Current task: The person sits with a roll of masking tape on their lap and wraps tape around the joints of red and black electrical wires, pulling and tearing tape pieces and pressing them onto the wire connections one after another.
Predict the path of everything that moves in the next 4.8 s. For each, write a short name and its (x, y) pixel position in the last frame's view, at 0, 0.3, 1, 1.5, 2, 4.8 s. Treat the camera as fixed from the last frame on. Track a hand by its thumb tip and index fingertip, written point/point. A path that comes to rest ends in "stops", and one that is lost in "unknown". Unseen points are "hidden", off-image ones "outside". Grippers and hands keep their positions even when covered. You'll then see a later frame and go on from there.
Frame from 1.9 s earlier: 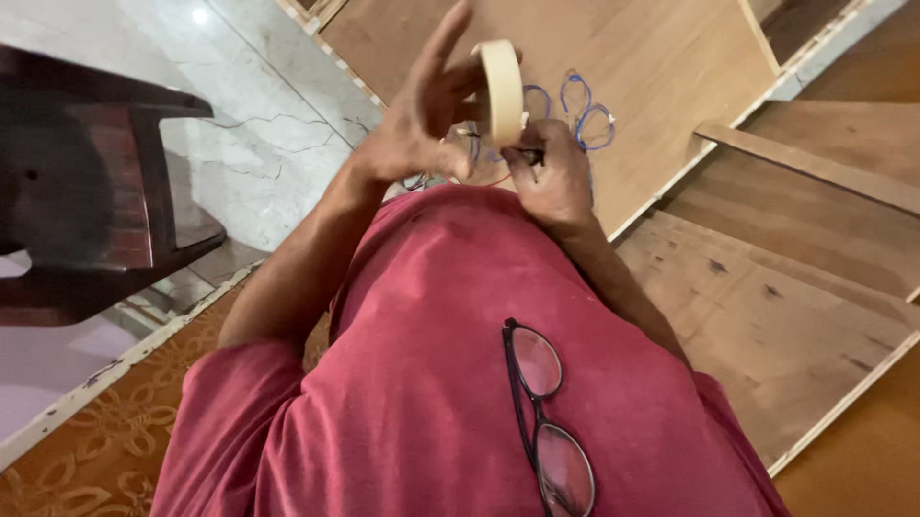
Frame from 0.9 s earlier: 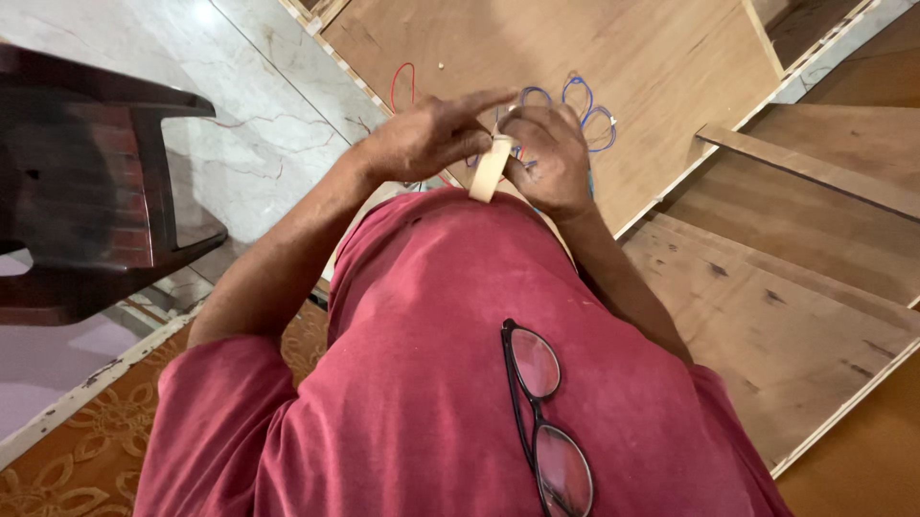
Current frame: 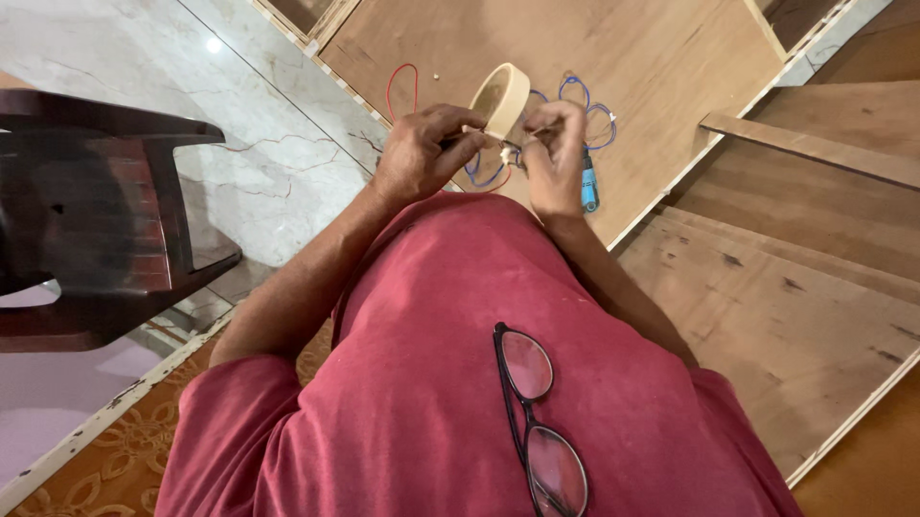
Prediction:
roll of masking tape: (499, 101) (501, 121) (474, 173) (525, 96) (496, 107) hidden
red and black wires with taped joints: (510, 152) (500, 182) (510, 158) (496, 151) (515, 158) outside
left hand: (482, 138)/(480, 124) (482, 136)/(478, 131) (481, 130)/(480, 116) (485, 155)/(478, 135) (498, 158)/(505, 85) unknown
right hand: (523, 140)/(540, 101) (512, 144)/(511, 123) (510, 142)/(502, 125) (502, 145)/(502, 134) (488, 156)/(490, 149) (620, 25)/(607, 14)

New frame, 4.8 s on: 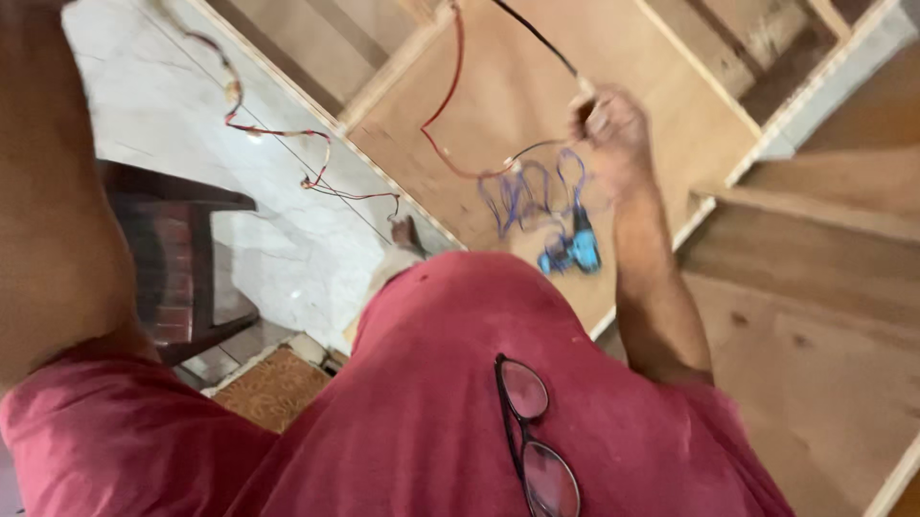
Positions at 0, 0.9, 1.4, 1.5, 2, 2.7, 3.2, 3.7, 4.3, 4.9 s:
roll of masking tape: hidden hidden hidden hidden (373, 39) (378, 118) (350, 135) (347, 128) (343, 125) (380, 137)
red and black wires with taped joints: (553, 55) (405, 7) outside outside outside (552, 91) (578, 118) (569, 122) (577, 149) (421, 194)
right hand: (590, 107)/(581, 100) (492, 67)/(480, 53) (514, 12)/(497, 7) outside outside (846, 41)/(836, 55) outside/(915, 85) outside outside (500, 233)/(487, 189)

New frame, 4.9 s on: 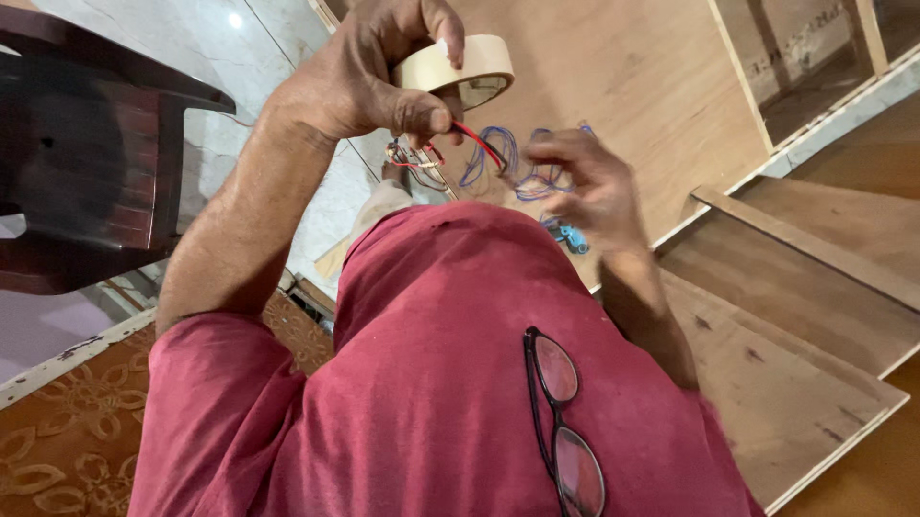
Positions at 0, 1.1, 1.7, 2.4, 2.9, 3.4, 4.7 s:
roll of masking tape: (457, 70) (428, 96) (430, 98) (410, 88) (490, 167) (516, 171) (499, 204)
red and black wires with taped joints: (486, 146) (481, 141) (482, 146) (498, 103) (472, 128) (512, 146) (508, 153)
left hand: (444, 123)/(449, 56) (440, 136)/(428, 83) (441, 130)/(427, 81) (423, 121)/(418, 73) (503, 198)/(506, 122) (507, 187)/(497, 119) (516, 155)/(506, 177)
right hand: (547, 204)/(539, 153) (519, 156)/(520, 155) (519, 163)/(512, 161) (528, 139)/(530, 128) (509, 157)/(517, 149) (534, 154)/(543, 167) (528, 173)/(548, 150)

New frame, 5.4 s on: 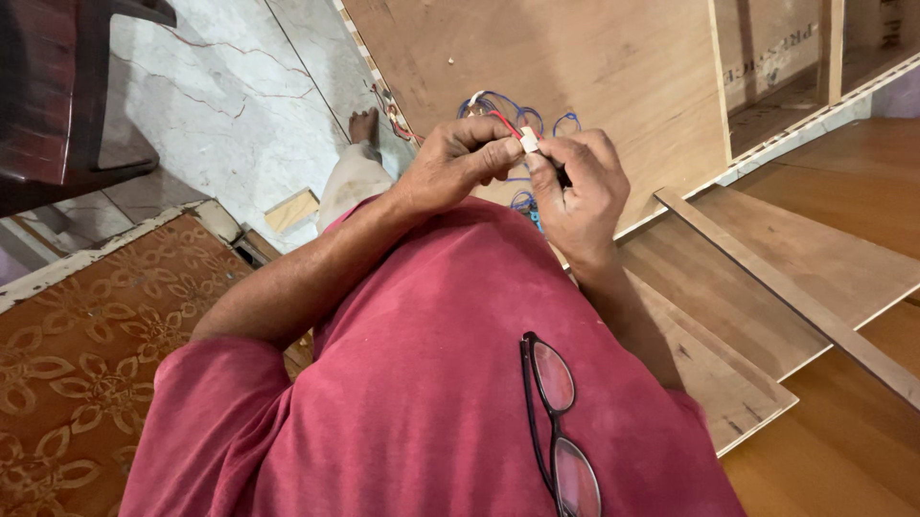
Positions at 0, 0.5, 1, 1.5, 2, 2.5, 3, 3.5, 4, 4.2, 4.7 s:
roll of masking tape: (512, 149) (525, 117) (514, 153) (531, 150) (522, 107) (465, 154) (551, 82) (529, 111) (513, 113) (506, 112) (456, 108)
red and black wires with taped joints: (517, 135) (521, 149) (509, 151) (484, 132) (499, 134) (592, 92) (643, 111) (566, 169) (549, 164) (554, 160) (563, 158)
left hand: (511, 146)/(521, 155) (524, 159)/(531, 132) (501, 161)/(518, 158) (512, 154)/(511, 159) (512, 162)/(523, 154) (453, 177)/(464, 168) (559, 151)/(563, 142) (531, 180)/(533, 171) (525, 168)/(524, 168) (506, 161)/(511, 158) (456, 153)/(461, 152)
right hand: (534, 153)/(543, 143) (522, 173)/(538, 167) (511, 179)/(526, 180) (529, 176)/(519, 181) (532, 172)/(521, 174) (636, 147)/(624, 156) (714, 172)/(686, 180) (577, 184)/(602, 142) (585, 164)/(568, 165) (604, 156)/(584, 161) (692, 162)/(681, 166)

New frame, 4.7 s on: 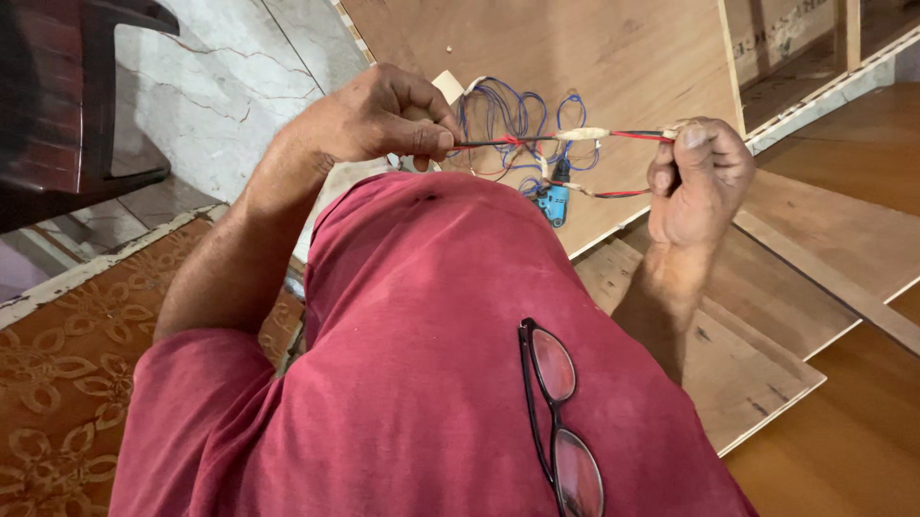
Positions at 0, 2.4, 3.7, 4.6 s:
roll of masking tape: (446, 92) (290, 34) outside (523, 56)
red and black wires with taped joints: (561, 136) (535, 107) (549, 97) (564, 126)
left hand: (448, 139)/(454, 138) (296, 79)/(308, 66) outside (542, 109)/(541, 109)

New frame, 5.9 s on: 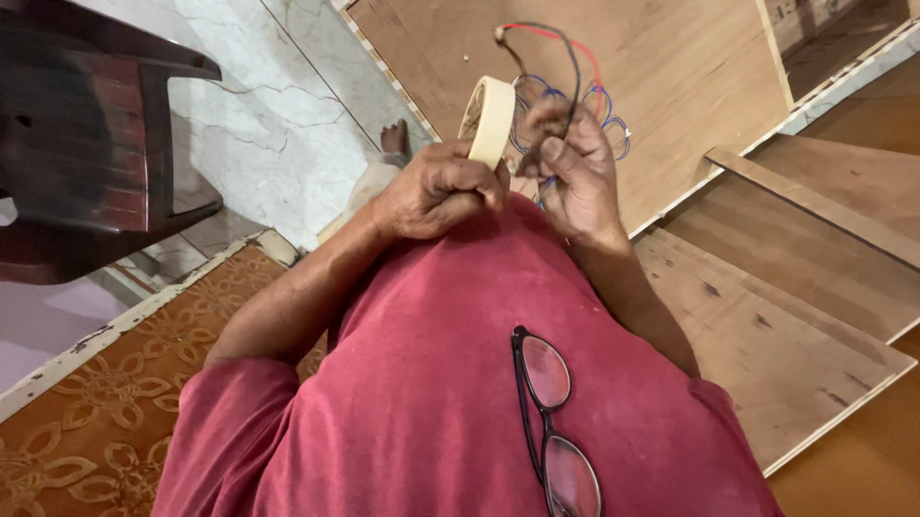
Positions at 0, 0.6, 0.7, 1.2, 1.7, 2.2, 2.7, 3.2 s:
roll of masking tape: (487, 124) (494, 181) (493, 179) (481, 187) (495, 193) (500, 196) stops
red and black wires with taped joints: (569, 115) (557, 139) (550, 144) (529, 147) (540, 162) (525, 164) (530, 173) (531, 172)
left hand: (486, 198)/(489, 205) (454, 231)/(451, 234) (448, 222)/(450, 215) (448, 200)/(465, 175) (454, 203)/(476, 184) (466, 222)/(486, 204) (454, 226)/(485, 209) (465, 221)/(488, 207)
right hand: (554, 141)/(547, 110) (522, 193)/(532, 154) (513, 198)/(529, 154) (531, 193)/(522, 146) (535, 203)/(535, 168) (512, 207)/(521, 174) stops

